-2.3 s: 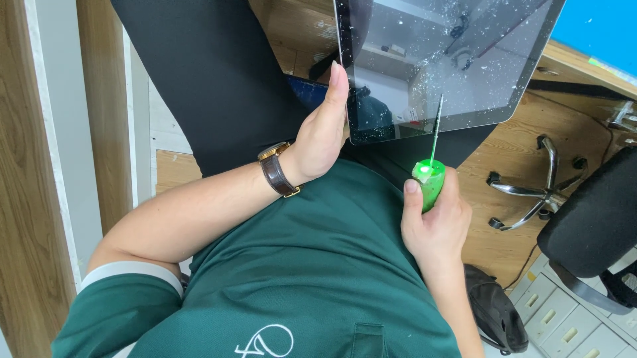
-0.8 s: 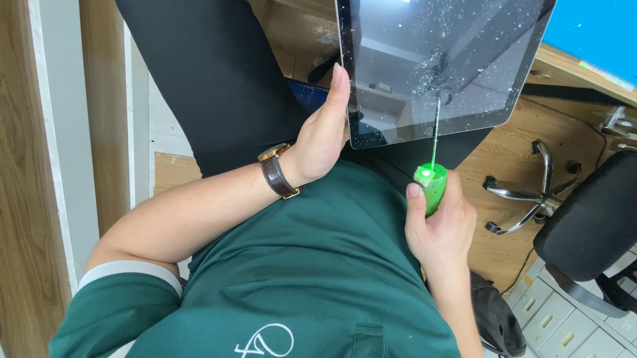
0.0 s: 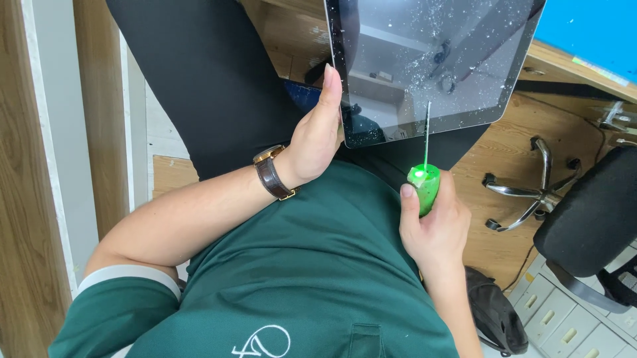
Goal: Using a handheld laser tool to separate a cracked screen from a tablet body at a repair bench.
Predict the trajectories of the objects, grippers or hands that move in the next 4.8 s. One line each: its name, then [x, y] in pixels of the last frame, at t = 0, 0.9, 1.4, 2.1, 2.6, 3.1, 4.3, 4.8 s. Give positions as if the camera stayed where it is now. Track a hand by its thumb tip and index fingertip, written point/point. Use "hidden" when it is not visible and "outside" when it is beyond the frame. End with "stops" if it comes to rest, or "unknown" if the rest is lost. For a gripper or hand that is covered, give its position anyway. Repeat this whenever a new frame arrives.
green tool with metal rod: [424, 184] [421, 186] [419, 186] [417, 167] [422, 156] stops
left hand: [329, 77]/[345, 59] [330, 74]/[352, 58] [329, 75]/[338, 60] [330, 73]/[355, 59] [331, 77]/[386, 82] [332, 78]/[389, 83] [327, 73]/[385, 81] [327, 74]/[382, 78]
right hand: [410, 185]/[422, 182] [407, 187]/[421, 182] [405, 188]/[418, 182] [403, 169]/[410, 171] [410, 156]/[414, 163] [405, 157]/[412, 163] [413, 158]/[419, 164] [405, 161]/[414, 167]

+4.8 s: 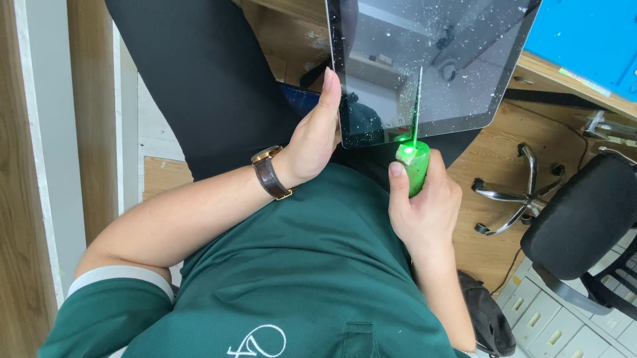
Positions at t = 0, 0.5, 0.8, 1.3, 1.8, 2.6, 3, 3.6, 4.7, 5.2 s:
black tablet: [431, 50] [431, 49] [432, 47] [406, 72] [414, 70] [413, 70] [414, 70] [419, 63] [416, 67] [411, 55]
green tool with metal rod: [413, 162] [403, 164] [401, 163] [479, 156] [470, 133] [461, 135] [473, 130] [460, 134] [466, 138] [486, 126]
left hand: [324, 77]/[377, 81] [322, 75]/[372, 70] [322, 74]/[355, 62] [302, 62]/[283, 105] [303, 62]/[281, 104] [303, 59]/[282, 100] [302, 61]/[280, 102] [303, 61]/[293, 108] [303, 59]/[290, 103] [297, 66]/[281, 112]
right hand: [399, 163]/[407, 168] [388, 165]/[398, 168] [387, 165]/[399, 165] [458, 163]/[483, 152] [452, 142]/[494, 132] [448, 144]/[487, 137] [456, 138]/[495, 125] [446, 142]/[483, 137] [451, 145]/[486, 134] [464, 134]/[496, 114]

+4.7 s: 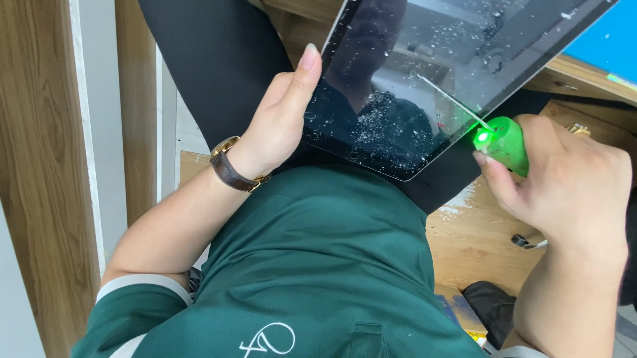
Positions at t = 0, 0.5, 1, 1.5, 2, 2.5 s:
black tablet: [440, 62] [434, 49] [433, 46] [439, 46] [436, 47] [441, 48]
green tool with metal rod: [502, 141] [526, 128] [523, 129] [511, 132] [500, 139] [518, 126]
left hand: [314, 56]/[303, 103] [307, 63]/[293, 112] [307, 62]/[293, 111] stops
right hand: [484, 149]/[527, 138] [499, 137]/[539, 114] [496, 136]/[540, 110] [486, 139]/[536, 122] [479, 146]/[530, 135] [493, 135]/[545, 117]

